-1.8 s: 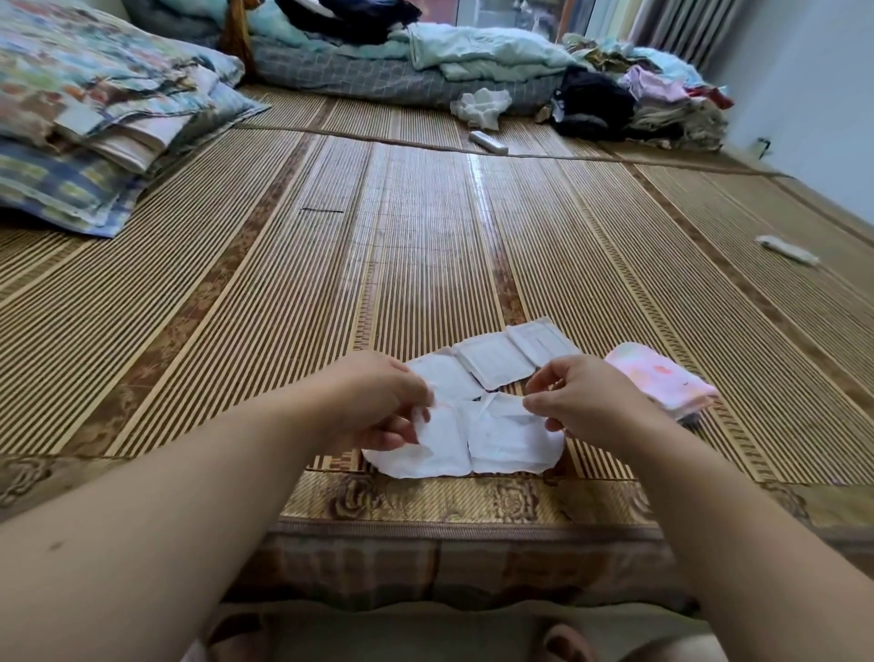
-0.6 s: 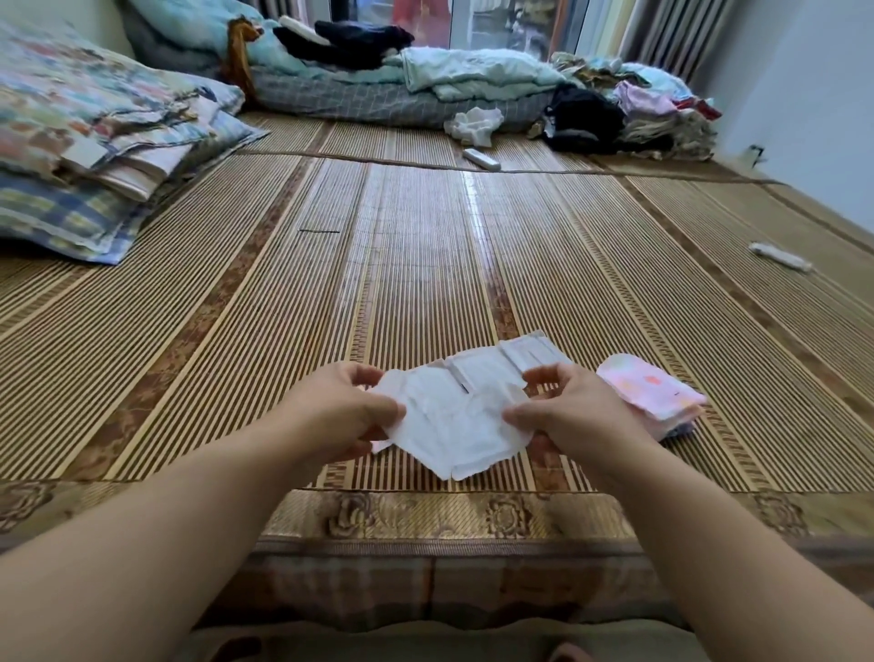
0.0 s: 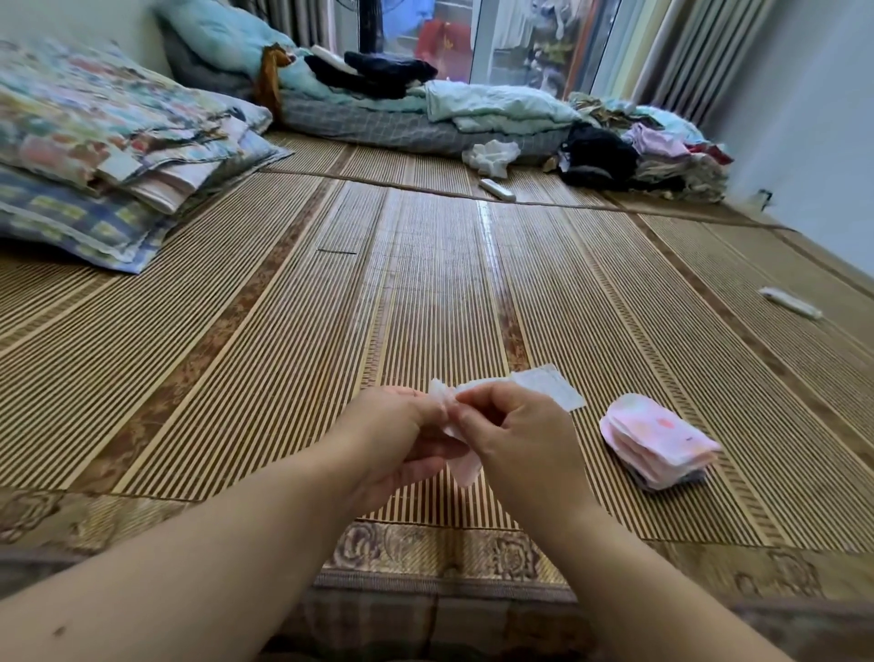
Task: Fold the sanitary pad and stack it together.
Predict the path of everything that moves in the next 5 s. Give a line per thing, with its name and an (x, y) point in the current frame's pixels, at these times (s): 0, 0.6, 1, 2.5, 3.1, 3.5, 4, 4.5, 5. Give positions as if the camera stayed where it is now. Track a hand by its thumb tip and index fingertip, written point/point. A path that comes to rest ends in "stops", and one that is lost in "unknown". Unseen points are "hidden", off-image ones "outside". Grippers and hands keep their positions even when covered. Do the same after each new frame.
white and pink sanitary pad: (456, 434) (454, 412) (481, 386) (668, 422) stops
white and pink sanitary pad: (533, 386) (533, 386) (533, 386) (436, 423) (402, 428) (403, 437) (365, 442) (401, 438) (410, 437)
left hand: (445, 411)/(464, 416) (456, 391)/(474, 418) (466, 373)/(490, 395) (378, 438)/(357, 451) (286, 435)/(288, 395) (303, 431)/(314, 391) (282, 437)/(290, 445) (337, 402)/(346, 418) (365, 395)/(335, 414)
right hand: (450, 402)/(444, 405) (447, 427)/(437, 418) (491, 406)/(489, 414) (523, 374)/(528, 358) (523, 411)/(530, 408) (473, 387)/(482, 357) (445, 405)/(435, 398) (463, 413)/(458, 412) (459, 434)/(476, 391)

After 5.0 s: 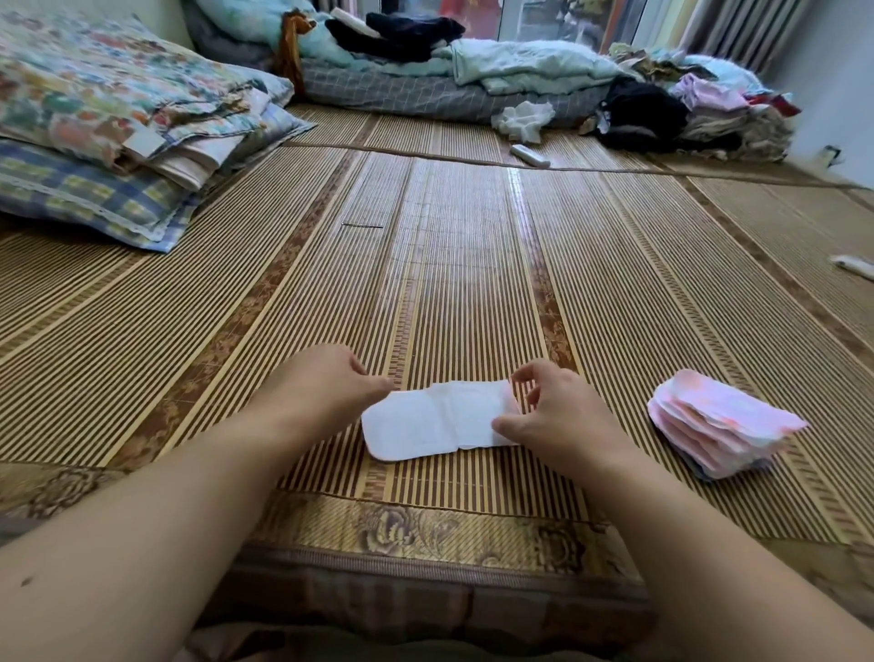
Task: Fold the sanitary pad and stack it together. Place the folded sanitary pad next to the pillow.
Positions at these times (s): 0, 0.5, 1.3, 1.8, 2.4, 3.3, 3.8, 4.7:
white and pink sanitary pad: (442, 418) (455, 407) (483, 364) (757, 336) (712, 396) hidden hidden hidden
stack of folded pink sanitary pads: (721, 427) (721, 427) (721, 427) (721, 427) (721, 427) (674, 422) (475, 412) (455, 325)
left hand: (396, 375)/(365, 394) (401, 384)/(394, 398) (462, 341)/(486, 352) (551, 388)/(572, 401) (616, 433)/(626, 438) (612, 440)/(591, 364) (474, 452)/(479, 350) (428, 323)/(431, 333)
right hand: (495, 416)/(512, 370) (521, 369)/(521, 384) (467, 384)/(454, 334) (767, 308)/(766, 290) (706, 363)/(710, 346) (650, 450)/(692, 386) (461, 455)/(478, 342) (495, 370)/(477, 338)

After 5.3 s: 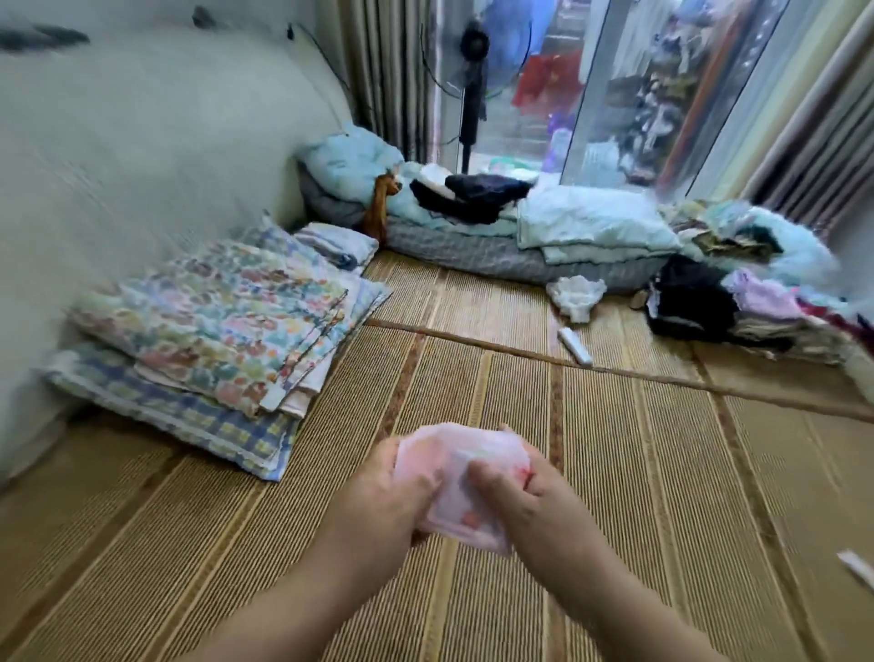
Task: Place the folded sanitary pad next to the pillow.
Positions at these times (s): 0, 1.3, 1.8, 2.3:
stack of folded pink sanitary pads: (462, 485) outside outside (100, 495)
left hand: (442, 469)/(440, 451) outside outside (93, 499)/(102, 475)
right hand: (471, 469)/(475, 450) outside outside (106, 490)/(116, 488)

